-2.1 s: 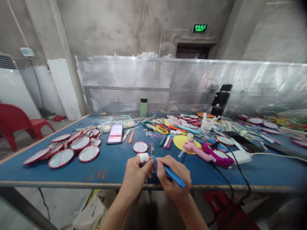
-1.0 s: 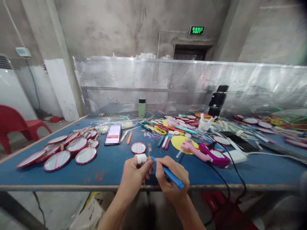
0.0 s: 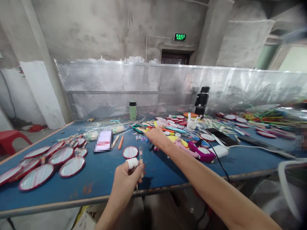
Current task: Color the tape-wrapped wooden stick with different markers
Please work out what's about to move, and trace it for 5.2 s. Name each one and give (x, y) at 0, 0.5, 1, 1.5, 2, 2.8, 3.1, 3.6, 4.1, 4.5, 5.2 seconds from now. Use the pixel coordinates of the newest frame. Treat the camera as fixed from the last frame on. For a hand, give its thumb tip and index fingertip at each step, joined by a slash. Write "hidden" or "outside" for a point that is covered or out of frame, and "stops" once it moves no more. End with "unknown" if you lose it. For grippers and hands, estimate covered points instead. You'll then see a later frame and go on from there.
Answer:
blue marker: (159, 142) (148, 141) stops
left hand: (147, 163)/(145, 168) (146, 163)/(145, 169) (146, 163)/(144, 172) (146, 164)/(144, 173) (146, 164)/(144, 174) (147, 164)/(145, 172) (146, 164)/(145, 172) (147, 165)/(145, 170) (146, 164)/(146, 169) (146, 163)/(146, 168) (145, 162)/(145, 166)
right hand: (149, 136)/(149, 139) (154, 128)/(153, 130) (166, 129)/(161, 127) (170, 131)/(167, 129) (168, 133)/(165, 131) (165, 134)/(163, 133) (164, 134)/(162, 134) (160, 141)/(161, 146) (157, 145)/(157, 150) (158, 144)/(157, 147) (172, 144)/(169, 143)

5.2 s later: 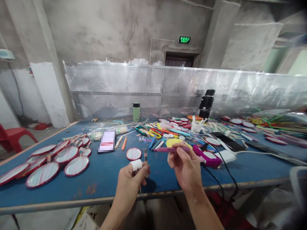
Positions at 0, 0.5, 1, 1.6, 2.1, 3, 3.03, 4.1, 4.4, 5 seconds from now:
pinkish-purple marker: (166, 149) (166, 148) (171, 166) (166, 174) (163, 175) stops
left hand: (149, 164)/(149, 169) (149, 163)/(149, 169) (149, 164)/(148, 171) (150, 164)/(147, 174) stops
right hand: (177, 147)/(174, 146) (171, 146)/(169, 148) (162, 159)/(158, 160) (156, 164)/(152, 167) (153, 166)/(149, 168) stops

